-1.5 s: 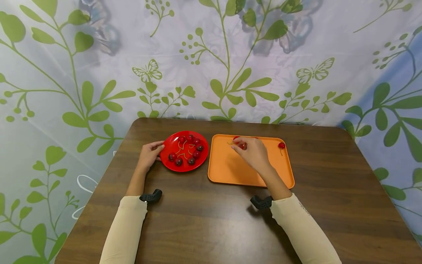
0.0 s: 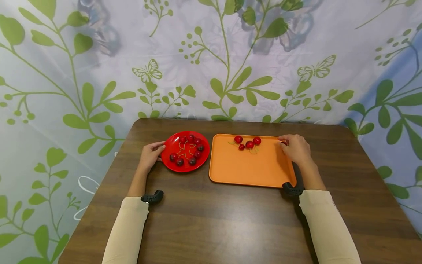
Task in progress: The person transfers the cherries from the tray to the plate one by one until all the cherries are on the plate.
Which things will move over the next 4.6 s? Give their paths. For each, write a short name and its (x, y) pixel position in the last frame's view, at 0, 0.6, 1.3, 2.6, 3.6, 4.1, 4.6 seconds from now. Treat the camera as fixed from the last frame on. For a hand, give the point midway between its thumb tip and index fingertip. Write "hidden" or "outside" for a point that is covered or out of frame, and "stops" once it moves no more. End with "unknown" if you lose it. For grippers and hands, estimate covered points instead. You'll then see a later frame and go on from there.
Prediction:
small dark red cherry: (284, 142) (282, 145) (279, 149) (265, 145) (206, 156) (195, 157) (188, 157)
right hand: (283, 142) (286, 146) (283, 151) (257, 148) (207, 158) (193, 161) (187, 162)

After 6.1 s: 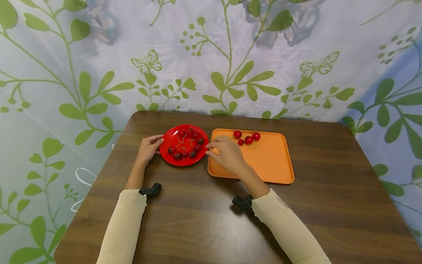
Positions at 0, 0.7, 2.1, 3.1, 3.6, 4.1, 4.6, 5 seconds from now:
right hand: (208, 153) (187, 154) (232, 139) (262, 137) (261, 142) (258, 143) stops

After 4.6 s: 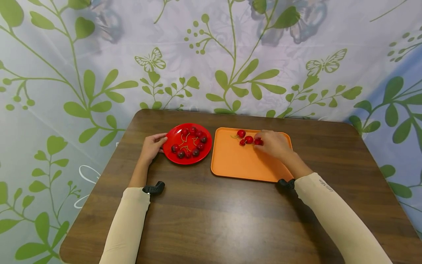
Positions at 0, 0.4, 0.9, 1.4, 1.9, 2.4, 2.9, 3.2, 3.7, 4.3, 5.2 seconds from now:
pair of red cherries with joined stems: (254, 140) (256, 140) (251, 141) (239, 141) (223, 142) (203, 144) (190, 141) (185, 139) (179, 137) (176, 137) (175, 136)
right hand: (258, 145) (259, 143) (256, 140) (245, 140) (228, 141) (209, 143) (193, 141) (188, 138) (182, 136) (178, 134) (178, 134)

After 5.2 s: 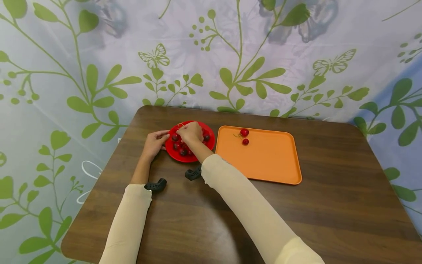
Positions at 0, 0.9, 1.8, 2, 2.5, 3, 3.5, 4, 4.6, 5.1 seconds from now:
right hand: (181, 132) (187, 136) (219, 134) (227, 133) (243, 131) (251, 137) (249, 141) (247, 142) (248, 143) (244, 139)

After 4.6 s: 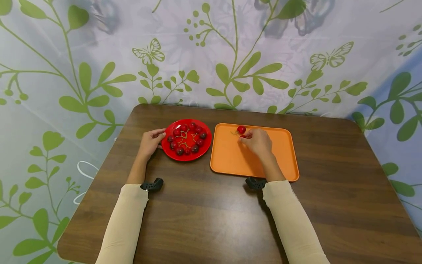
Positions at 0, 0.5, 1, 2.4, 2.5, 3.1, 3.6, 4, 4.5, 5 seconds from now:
small red cherry: (243, 137) (239, 134) (213, 137) (189, 140) stops
right hand: (245, 140) (241, 136) (215, 138) (193, 138) (196, 136) (218, 134) (232, 129) (241, 128) (243, 130) (243, 133)

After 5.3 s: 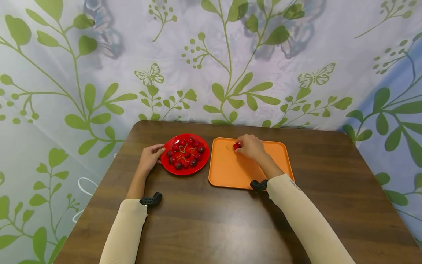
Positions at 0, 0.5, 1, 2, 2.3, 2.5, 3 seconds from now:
large bright red cherry: (237, 146) (235, 145) (225, 144) (199, 143) (196, 142) (195, 143) (193, 145)
right hand: (238, 148) (236, 147) (227, 145) (200, 144) (197, 144) (196, 145) (195, 149)

